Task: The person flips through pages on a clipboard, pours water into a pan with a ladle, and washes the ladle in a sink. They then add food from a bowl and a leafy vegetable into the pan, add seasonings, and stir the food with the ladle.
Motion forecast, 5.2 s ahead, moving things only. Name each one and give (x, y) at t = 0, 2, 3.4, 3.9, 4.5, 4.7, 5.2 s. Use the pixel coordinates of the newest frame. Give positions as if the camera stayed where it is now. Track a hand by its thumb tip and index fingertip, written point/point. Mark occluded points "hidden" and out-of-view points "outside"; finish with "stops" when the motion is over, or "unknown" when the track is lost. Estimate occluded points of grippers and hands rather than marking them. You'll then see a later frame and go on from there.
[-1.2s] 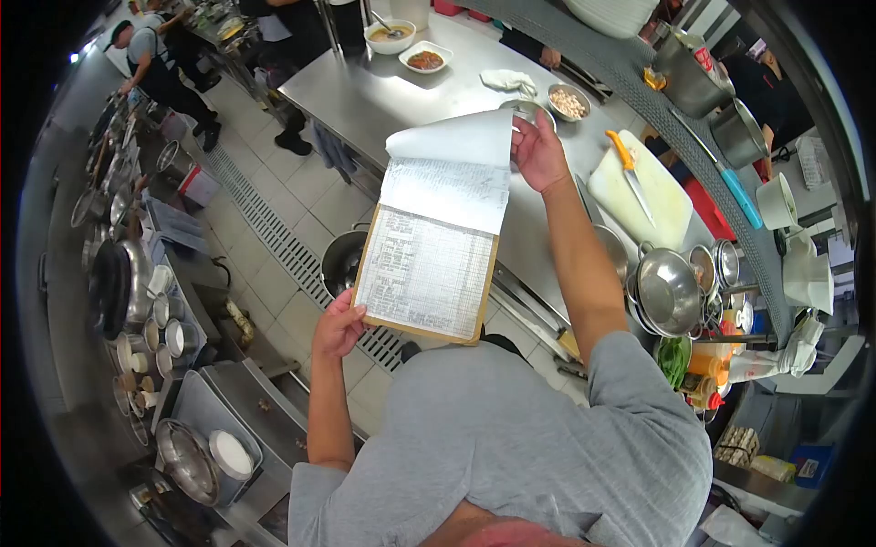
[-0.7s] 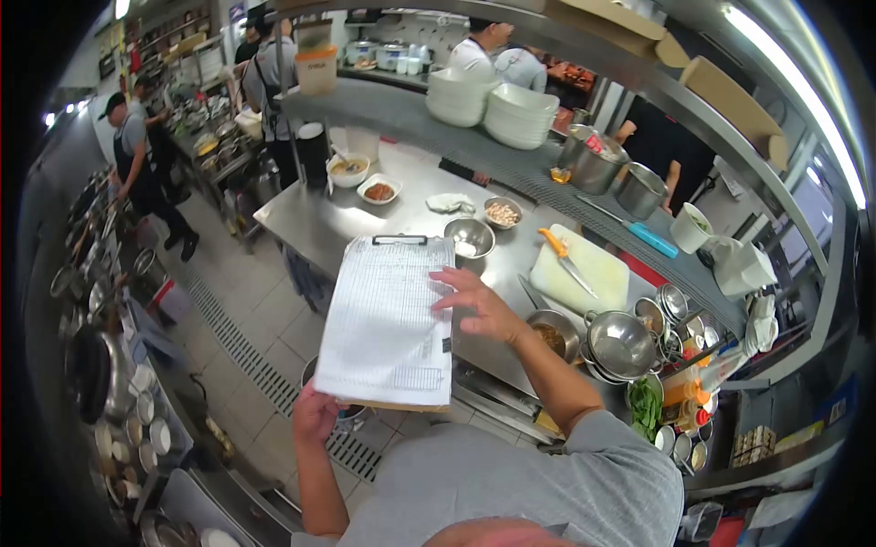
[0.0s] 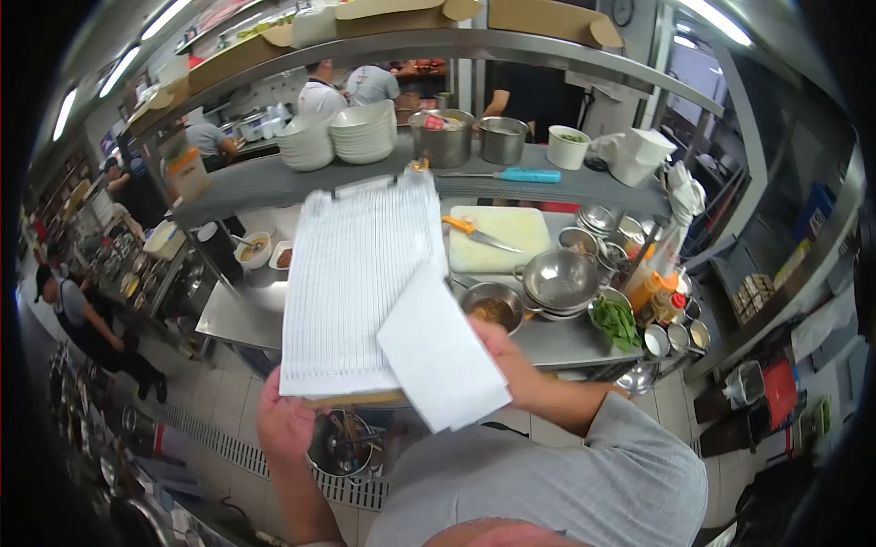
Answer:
left hand: (294, 396)/(295, 357) (387, 469)/(371, 477) (751, 536)/(747, 529) outside/(730, 546) outside outside outside
right hand: (452, 357)/(431, 323) (480, 381)/(462, 367) outside (742, 545)/(740, 541) (596, 544)/outside (580, 534)/(571, 531) unknown

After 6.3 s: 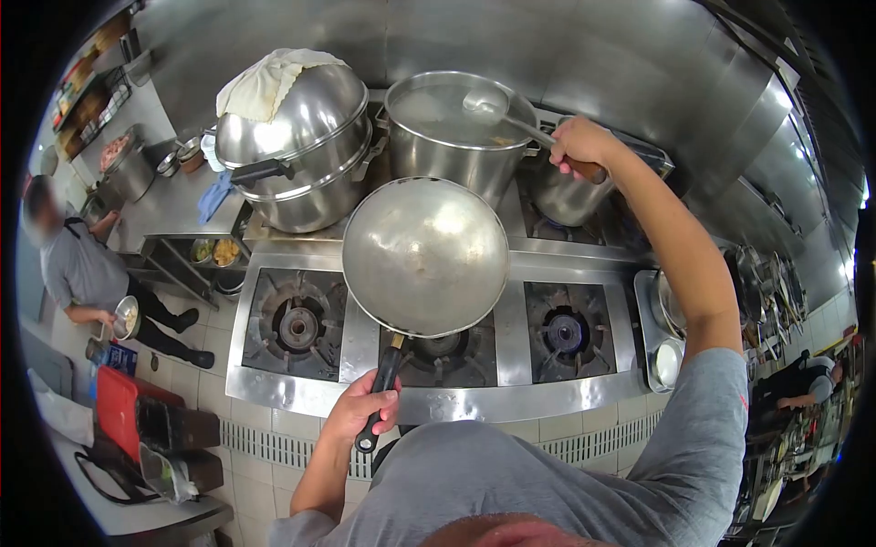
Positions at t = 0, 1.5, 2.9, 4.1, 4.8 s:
silver pan with black handle: (424, 257) (516, 249) (502, 250) (496, 250) (514, 247)
long steel ladle with wooden handle: (527, 130) (610, 152) (547, 125) (557, 121) (611, 190)
left hand: (393, 396)/(396, 389) (495, 361)/(496, 361) (483, 376)/(481, 372) (475, 368)/(476, 364) (488, 353)/(493, 352)
right hand: (554, 156)/(556, 155) (703, 174)/(672, 168) (601, 159)/(585, 131) (610, 116)/(604, 122) (706, 230)/(678, 217)

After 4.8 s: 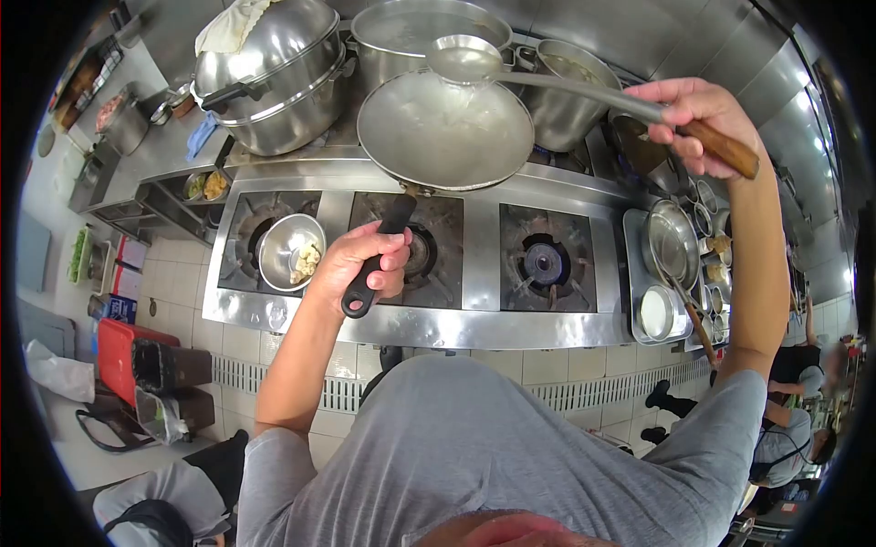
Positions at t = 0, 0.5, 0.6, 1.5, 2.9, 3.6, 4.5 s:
silver pan with black handle: (445, 133) (444, 138) (442, 135) (421, 131) (442, 137) (427, 126) (428, 131)
long steel ladle with wooden handle: (568, 85) (559, 114) (560, 87) (476, 33) (563, 128) (492, 27) (495, 21)
left hand: (397, 236)/(405, 237) (397, 246)/(405, 244) (395, 245)/(403, 243) (367, 245)/(371, 243) (388, 239)/(397, 240) (367, 241)/(375, 236) (363, 233)/(372, 232)
right hand: (669, 110)/(635, 98) (653, 204)/(626, 144) (652, 179)/(623, 118) (512, 24)/(519, 26) (656, 214)/(628, 160) (524, 46)/(519, 38) (543, 4)/(544, 13)

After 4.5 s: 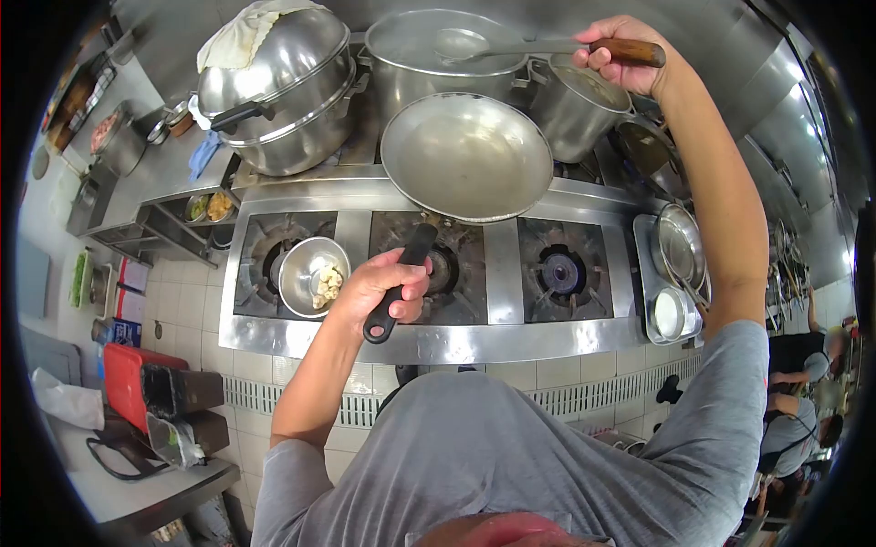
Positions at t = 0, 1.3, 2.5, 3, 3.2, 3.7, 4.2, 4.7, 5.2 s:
silver pan with black handle: (467, 157) (578, 264) stops
long steel ladle with wooden handle: (534, 48) (639, 320) (648, 337) (649, 342) (650, 341) (661, 343) (656, 280) (593, 82) (426, 20)
left hand: (420, 269)/(426, 266) (553, 347)/(552, 344) (546, 345)/(557, 356) (517, 358)/(516, 357) (514, 357)/(516, 357) (542, 403)/(540, 405) outside (253, 303)/(275, 301) (267, 272)/(282, 277)
right hand: (583, 34)/(581, 42) (645, 384)/(652, 355) (638, 407)/(650, 384) (636, 418)/(649, 395) (638, 418)/(649, 394) (651, 417)/(657, 391) (634, 384)/(639, 353) (610, 219)/(614, 188) (486, 45)/(457, 50)

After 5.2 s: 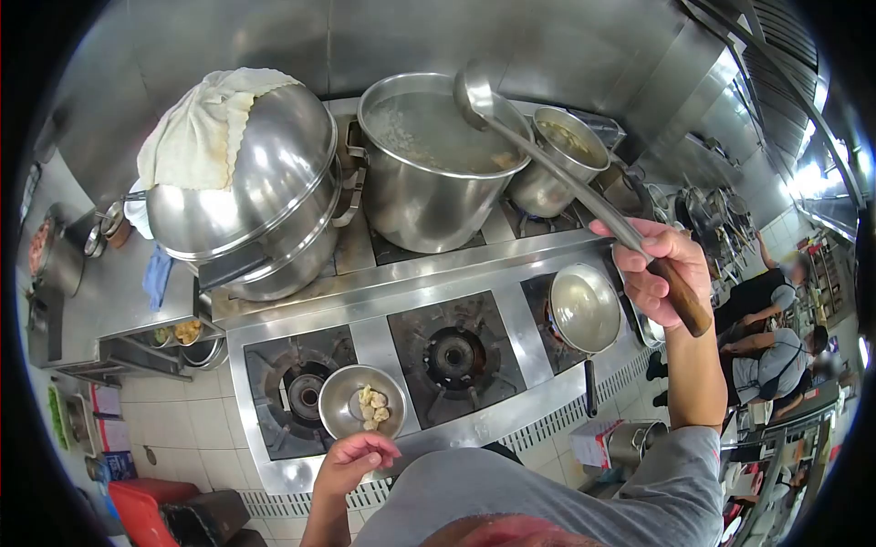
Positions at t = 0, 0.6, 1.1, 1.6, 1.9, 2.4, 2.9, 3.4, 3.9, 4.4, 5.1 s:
long steel ladle with wooden handle: (554, 167) (546, 179) (550, 185) (547, 178) (540, 162) (507, 112) (488, 107) (491, 119) (538, 133) (553, 156) (548, 145)
left hand: (378, 456)/(390, 451) (356, 448)/(369, 439) (348, 447)/(362, 438) (349, 447)/(367, 439) (350, 456)/(369, 446) (358, 477)/(375, 463) (377, 485)/(392, 468) (396, 493)/(408, 474) unknown
right hand: (652, 241)/(605, 224) (614, 206)/(572, 211) (608, 210)/(581, 217) (616, 222)/(600, 218) (609, 192)/(590, 189) (553, 118)/(542, 113) (533, 110)/(522, 106) (541, 125)/(523, 116) (597, 148)/(580, 148) (615, 181)/(591, 176) (616, 157)/(588, 154)

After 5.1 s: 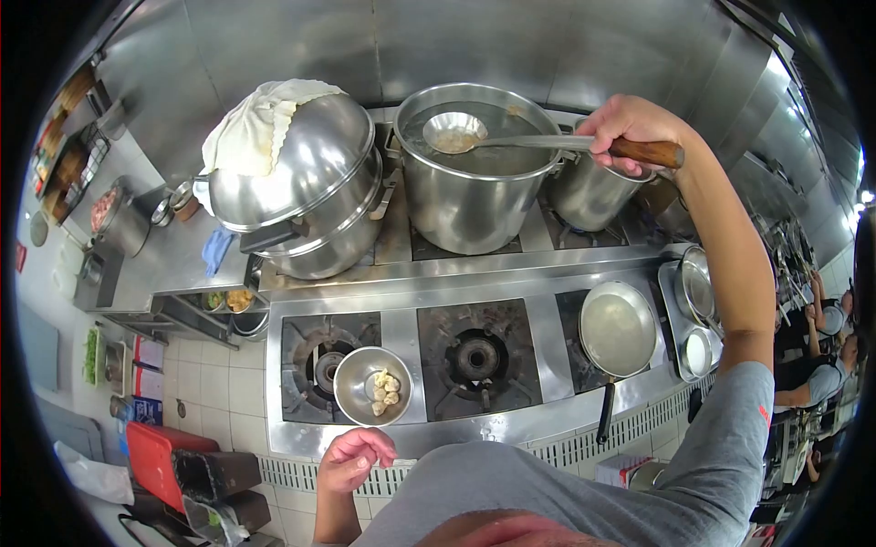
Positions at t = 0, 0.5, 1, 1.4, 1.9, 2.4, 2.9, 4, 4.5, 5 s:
long steel ladle with wooden handle: (534, 141) (513, 123) (500, 142) (532, 168) (584, 165) (638, 207) (591, 391) (186, 459) (110, 361) (95, 305)
left hand: (363, 460)/(385, 449) (357, 460)/(379, 449) (352, 458)/(374, 446) (347, 464)/(371, 453) (356, 490)/(380, 479) (453, 545)/(469, 528) outside (209, 522)/(215, 517) (127, 449)/(132, 444) (88, 364)/(93, 361)
right hand: (602, 148)/(581, 149) (554, 128)/(553, 128) (558, 155)/(539, 150) (614, 180)/(586, 175) (665, 178)/(643, 173) (721, 221)/(690, 204) (711, 399)/(675, 370) (204, 471)/(202, 459) (117, 363)/(119, 356) (97, 306)/(101, 302)

